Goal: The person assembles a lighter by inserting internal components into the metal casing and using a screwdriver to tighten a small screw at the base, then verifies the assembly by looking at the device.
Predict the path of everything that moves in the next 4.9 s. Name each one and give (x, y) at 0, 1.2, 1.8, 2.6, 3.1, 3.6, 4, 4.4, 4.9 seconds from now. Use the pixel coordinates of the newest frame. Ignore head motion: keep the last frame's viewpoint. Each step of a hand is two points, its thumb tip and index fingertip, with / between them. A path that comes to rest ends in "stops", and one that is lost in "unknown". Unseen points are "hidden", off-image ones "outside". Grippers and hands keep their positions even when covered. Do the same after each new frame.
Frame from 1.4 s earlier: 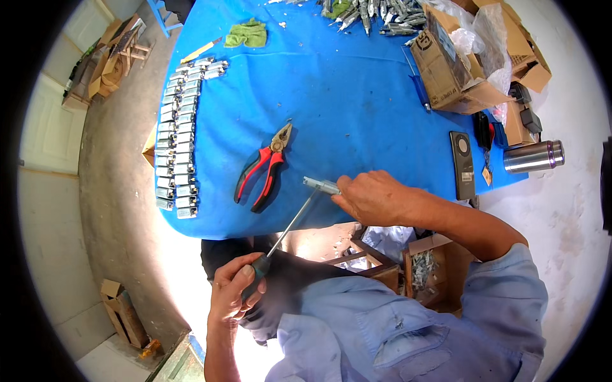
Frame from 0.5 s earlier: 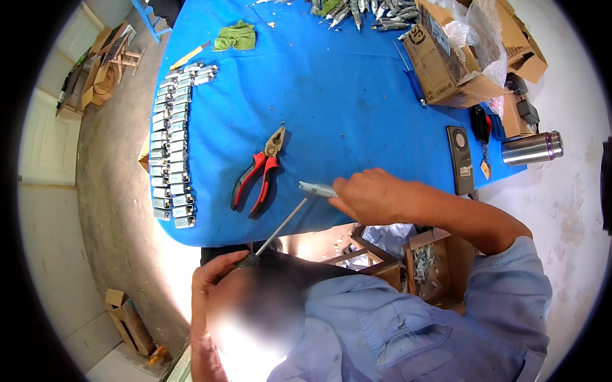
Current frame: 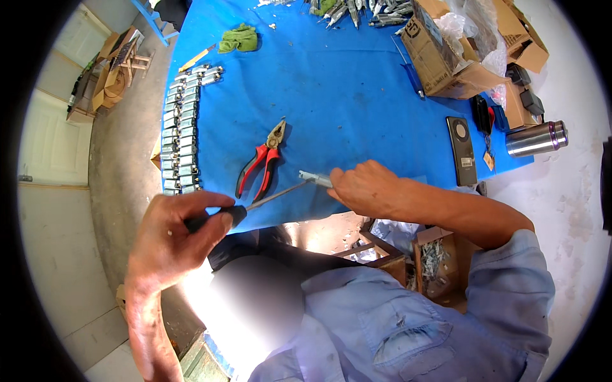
screwdriver with dark green handle: (245, 209) (271, 243) (277, 247) (285, 248) (264, 237) (272, 240) (274, 240) (269, 216) (271, 238)
left hand: (225, 218)/(228, 210) (263, 268)/(257, 256) (266, 273)/(259, 260) (278, 275)/(275, 253) (250, 269)/(251, 239) (262, 268)/(258, 244) (265, 270)/(263, 242) (257, 243)/(255, 226) (258, 267)/(254, 244)

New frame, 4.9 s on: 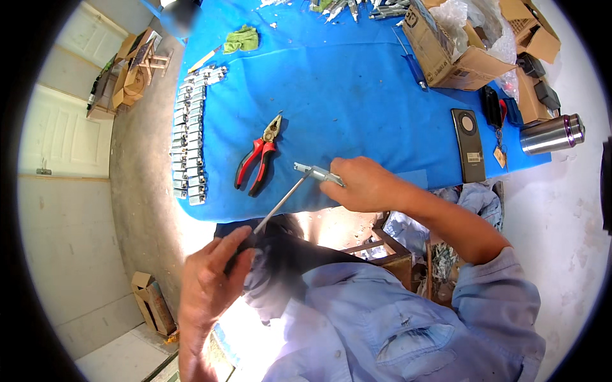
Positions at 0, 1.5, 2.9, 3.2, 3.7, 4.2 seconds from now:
screwdriver with dark green handle: (260, 227) (287, 252) (290, 248) (286, 243) (276, 244) (275, 244)
left hand: (247, 254)/(244, 232) (284, 276)/(273, 256) (285, 277)/(281, 256) (284, 277)/(280, 250) (272, 273)/(272, 248) (269, 273)/(270, 246)
right hand: (323, 188)/(340, 186) (329, 187)/(326, 195) (326, 187)/(335, 201) stops

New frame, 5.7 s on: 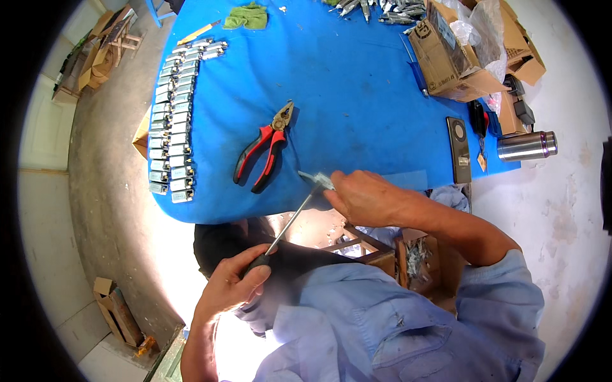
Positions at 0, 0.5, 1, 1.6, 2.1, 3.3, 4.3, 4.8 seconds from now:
left hand: (267, 270)/(270, 251) (263, 259)/(258, 242) (259, 253)/(257, 243) (260, 252)/(257, 243) (263, 259)/(259, 248) (264, 261)/(260, 250) (270, 259)/(267, 251) (280, 248)/(286, 255)

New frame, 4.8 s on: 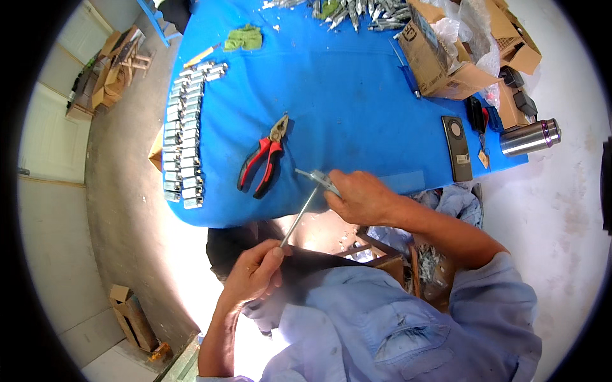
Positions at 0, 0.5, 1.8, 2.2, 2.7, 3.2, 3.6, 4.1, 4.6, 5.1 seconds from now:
screwdriver with dark green handle: (284, 243) (301, 239) (283, 231) (284, 238) (290, 240) (295, 240) (285, 210) (249, 139) (225, 131) (225, 131)
metal lighter body with white insert: (326, 181) (337, 176) (346, 108) (346, 114) (343, 121) (344, 121) (336, 122) (300, 109) (294, 104) (310, 95)
thin forked metal plate: (305, 174) (319, 160) (346, 85) (345, 93) (339, 101) (339, 102) (325, 102) (288, 82) (277, 81) (289, 74)
left hand: (280, 249)/(288, 256) (302, 259)/(309, 260) (289, 254)/(292, 249) (293, 259)/(291, 250) (304, 261)/(294, 248) (308, 264)/(296, 249) (287, 239)/(269, 216) (263, 143)/(247, 134) (282, 91)/(286, 95) (288, 76)/(300, 89)
right hand: (328, 194)/(340, 190) (336, 197)/(355, 212) (336, 114)/(331, 109) (339, 123)/(337, 118) (336, 133)/(337, 127) (339, 134)/(338, 129) (333, 136)/(329, 121) (295, 123)/(289, 107) (290, 102)/(282, 98) (307, 84)/(295, 89)

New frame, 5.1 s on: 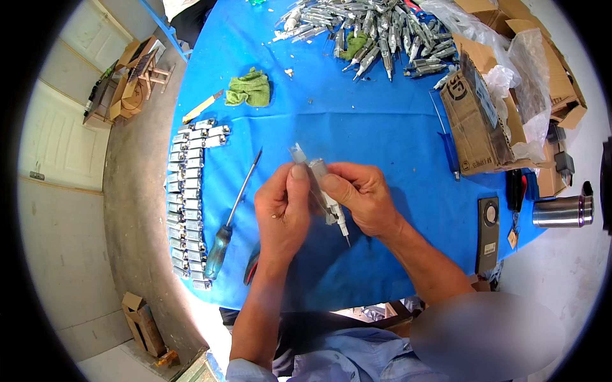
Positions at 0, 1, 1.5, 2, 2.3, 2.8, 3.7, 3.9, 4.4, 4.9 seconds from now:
metal lighter body with white insert: (327, 193) (322, 195) (325, 203) (304, 204) (309, 222) (306, 243) (270, 235) (270, 232) (275, 229) (289, 229)
thin forked metal plate: (301, 160) (311, 166) (317, 169) (291, 179) (294, 197) (285, 219) (245, 216) (247, 210) (256, 213) (276, 219)
left hand: (300, 167)/(316, 179) (310, 215)/(309, 208) (308, 224)/(312, 218) (298, 221)/(297, 214) (294, 236)/(297, 232) (292, 259)/(291, 251) (264, 245)/(253, 239) (259, 241)/(250, 235) (266, 248)/(255, 241) (290, 252)/(281, 242)
right hand: (324, 180)/(309, 179) (313, 188)/(315, 192) (328, 194)/(315, 193) (305, 223)/(296, 192) (297, 255)/(296, 212) (301, 263)/(289, 239) (281, 257)/(288, 276) (286, 248)/(296, 275) (283, 242)/(286, 250) (292, 232)/(296, 229)

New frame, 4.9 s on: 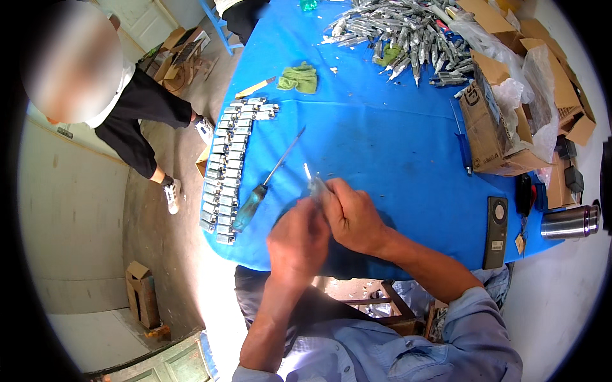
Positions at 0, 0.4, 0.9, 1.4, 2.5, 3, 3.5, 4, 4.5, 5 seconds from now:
metal lighter body with white insert: (319, 192) (322, 189) (323, 188) (352, 160) (351, 264) (301, 301) (340, 278) (375, 216) (381, 255) (384, 264)
thin forked metal plate: (310, 180) (307, 178) (308, 171) (281, 183) hidden hidden hidden hidden hidden hidden
left hand: (316, 212)/(311, 199) (316, 206)/(313, 198) (312, 196)/(307, 186) (281, 218)/(286, 209) (246, 281)/(244, 269) (400, 346)/(413, 324) (284, 311)/(278, 299) (307, 281)/(303, 273) (308, 261)/(304, 260) (336, 225)/(333, 220)
right hand: (322, 193)/(325, 194) (329, 181)/(326, 208) (327, 175)/(316, 184) (357, 141)/(332, 148) (348, 269)/(337, 257) (301, 310)/(302, 299) (335, 290)/(335, 275) (369, 226)/(369, 213) (374, 261)/(380, 246) (376, 268)/(384, 254)

